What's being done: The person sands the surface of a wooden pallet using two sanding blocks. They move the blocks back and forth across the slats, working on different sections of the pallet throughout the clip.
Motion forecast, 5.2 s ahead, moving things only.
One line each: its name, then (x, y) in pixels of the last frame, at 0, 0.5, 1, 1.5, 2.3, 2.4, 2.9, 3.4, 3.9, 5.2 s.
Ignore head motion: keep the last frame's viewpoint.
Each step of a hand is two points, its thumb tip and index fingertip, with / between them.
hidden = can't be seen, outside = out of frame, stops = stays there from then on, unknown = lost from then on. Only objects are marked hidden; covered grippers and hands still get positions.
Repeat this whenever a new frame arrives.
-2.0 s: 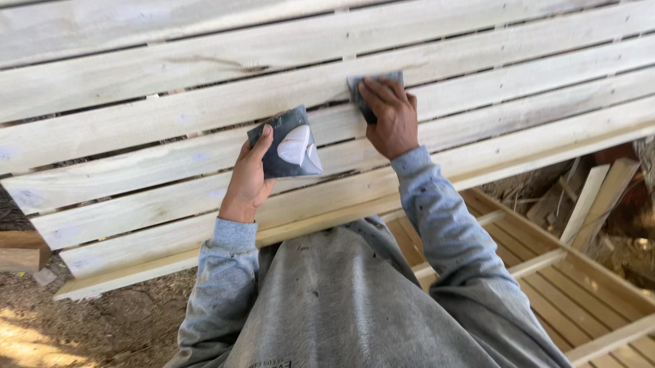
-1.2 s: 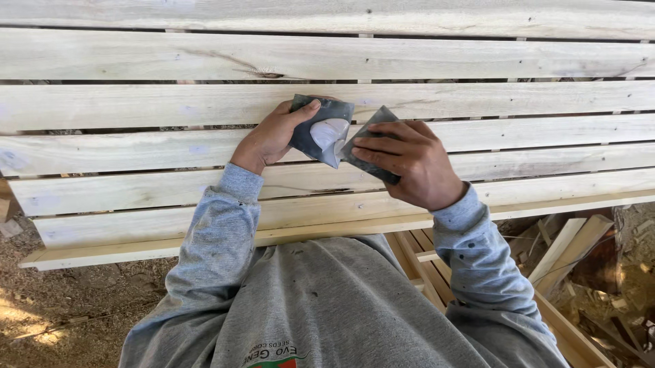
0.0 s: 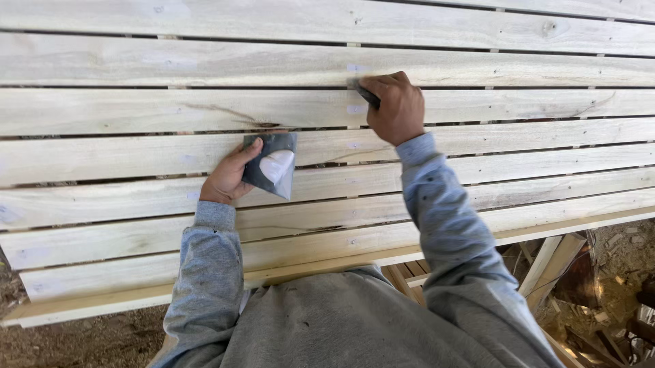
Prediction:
metal plate with white putty: (270, 164) (269, 156) (268, 159) (267, 161) (273, 164) (271, 166) (270, 159) (280, 141) (307, 111) outside
small metal scraper blade: (366, 93) (369, 40) (371, 9) outside outside outside outside outside (365, 81) outside
left hand: (256, 141)/(272, 142) (258, 133)/(282, 138) (256, 133)/(281, 134) (254, 131)/(282, 134) (256, 131)/(284, 133) (258, 135)/(284, 141) (257, 129)/(285, 141) (262, 117)/(275, 114) (299, 78)/(311, 88) outside
right hand: (372, 94)/(360, 83) (376, 43)/(363, 31) (382, 19)/(364, 6) outside outside outside outside (374, 19)/outside (369, 116)/(344, 102) outside

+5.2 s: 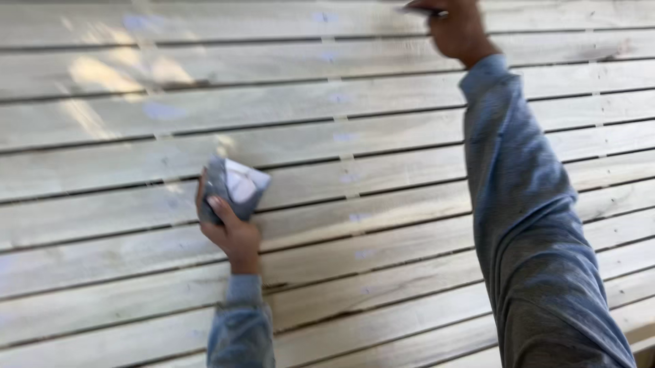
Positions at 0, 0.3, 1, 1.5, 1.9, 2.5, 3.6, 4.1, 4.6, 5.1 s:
metal plate with white putty: (234, 189) (227, 193) (203, 198) (182, 209) (187, 205) (186, 208) hidden hidden (236, 220) (445, 273)
small metal scraper blade: (422, 10) (497, 16) (494, 22) (492, 25) (497, 63) (500, 99) (520, 199) (532, 227) (541, 267) (547, 289)
left hand: (212, 199)/(207, 177) (205, 201)/(195, 179) (184, 214)/(183, 195) (162, 229)/(165, 204) (168, 222)/(169, 201) (168, 219)/(166, 199) unknown
right hand: (434, 26)/(416, 17) (508, 24)/(493, 12) (502, 1)/(490, 1) (507, 29)/(486, 24) (513, 65)/(493, 57) (517, 100)/(495, 98) (526, 196)/(515, 188) (530, 235)/(519, 222) (538, 275)/(529, 259) (547, 303)/(536, 284)

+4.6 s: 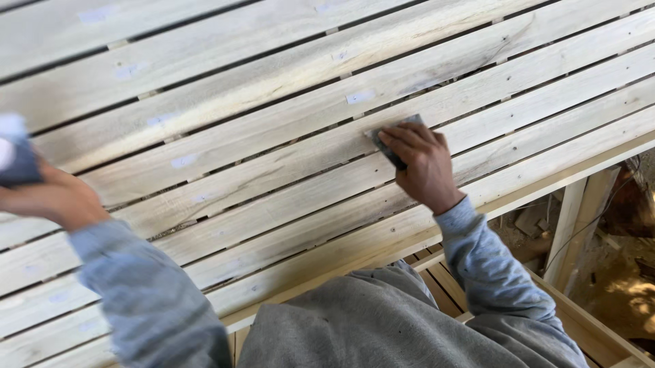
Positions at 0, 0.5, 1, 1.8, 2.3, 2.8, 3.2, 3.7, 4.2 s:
metal plate with white putty: (14, 151) (291, 168) (323, 189) (293, 216) (300, 210) (303, 213) (305, 213) (307, 219) (478, 215)
small metal scraper blade: (395, 141) (402, 164) (411, 193) (412, 241) (417, 231) (416, 227) (416, 226) (410, 229) (575, 222)
left hand: outside (263, 160)/(273, 149) (311, 178)/(319, 173) (271, 215)/(283, 196) (279, 213)/(289, 193) (280, 215)/(289, 195) (282, 216)/(293, 196) (288, 234)/(292, 208) (465, 232)/(451, 192)
right hand: (396, 151)/(380, 135) (404, 179)/(389, 161) (411, 208)/(395, 194) (414, 242)/(401, 231) (418, 238)/(406, 228) (426, 248)/(404, 237) (426, 244)/(406, 238) (430, 241)/(407, 240) (578, 226)/(573, 216)

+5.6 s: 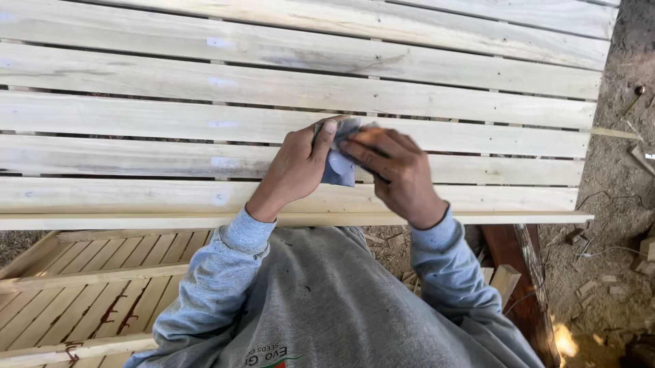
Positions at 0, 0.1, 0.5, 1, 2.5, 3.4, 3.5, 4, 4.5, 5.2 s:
metal plate with white putty: (337, 151) (325, 146) (276, 59) (343, 131) outside outside stops
small metal scraper blade: (364, 143) (352, 150) (344, 152) (397, 159) (408, 77) (407, 59) (400, 64) (443, 57) (428, 75) (428, 75)
left hand: (333, 126)/(344, 121) (331, 121)/(336, 116) (267, 53)/(285, 52) (321, 112)/(338, 100) outside outside outside outside stops
right hand: (365, 153)/(342, 145) (354, 161)/(327, 149) (348, 165)/(326, 146) (390, 174)/(378, 152) (400, 72)/(404, 74) (397, 57)/(397, 65) (392, 67)/(397, 75) (435, 59)/(446, 52) (423, 46)/(445, 36) (357, 75)/(361, 82)

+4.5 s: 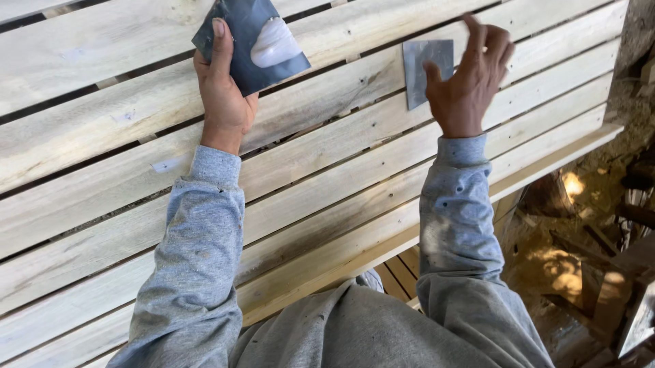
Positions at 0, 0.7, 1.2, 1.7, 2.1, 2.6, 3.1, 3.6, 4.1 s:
metal plate with white putty: (253, 44) (254, 44) (253, 51) (259, 48) (265, 46) (275, 53) (281, 53) (71, 134) (6, 193)
pale curled wood splinter: hidden (346, 105) (329, 115) (310, 126) (310, 126) (310, 126) (310, 126) (310, 126) (207, 188)
long thin brown wood splinter: hidden hidden hidden hidden hidden hidden hidden (220, 161) (131, 217)
left hand: (219, 37)/(236, 18) (221, 36)/(240, 19) (222, 39)/(240, 24) (225, 39)/(244, 23) (232, 38)/(246, 25) (250, 34)/(269, 42) (251, 28)/(265, 29) (13, 152)/(36, 107) outside
right hand: (420, 57)/(448, 41) (350, 128)/(358, 135) (342, 105)/(355, 111) (322, 171)/(335, 150) (265, 193)/(278, 192) (304, 138)/(327, 133) (269, 289)/(259, 289) (248, 152)/(268, 152) (251, 198)/(261, 201)

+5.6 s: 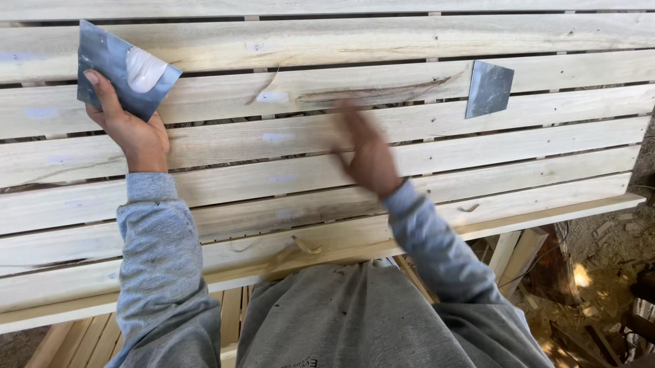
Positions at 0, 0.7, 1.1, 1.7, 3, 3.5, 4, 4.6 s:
metal plate with white putty: (125, 74) (113, 70) (119, 75) (145, 92) (407, 191) (417, 187) (394, 191) (381, 190)
small metal scraper blade: (489, 89) (489, 89) (488, 88) (502, 89) (494, 218) (473, 232) (456, 219) (455, 202)
left hand: (90, 83)/(96, 71) (82, 83)/(89, 59) (89, 82)/(97, 57) (119, 99)/(115, 77) (407, 172)/(406, 174) (419, 170)/(414, 173) (393, 177)/(393, 179) (376, 177)/(378, 176)
right hand: (328, 158)/(338, 125) (285, 177)/(271, 152) (467, 104)/(520, 89) (447, 73)/(457, 77) (489, 216)/(479, 199) (463, 241)/(455, 227) (452, 235)/(440, 224) (446, 208)/(443, 198)

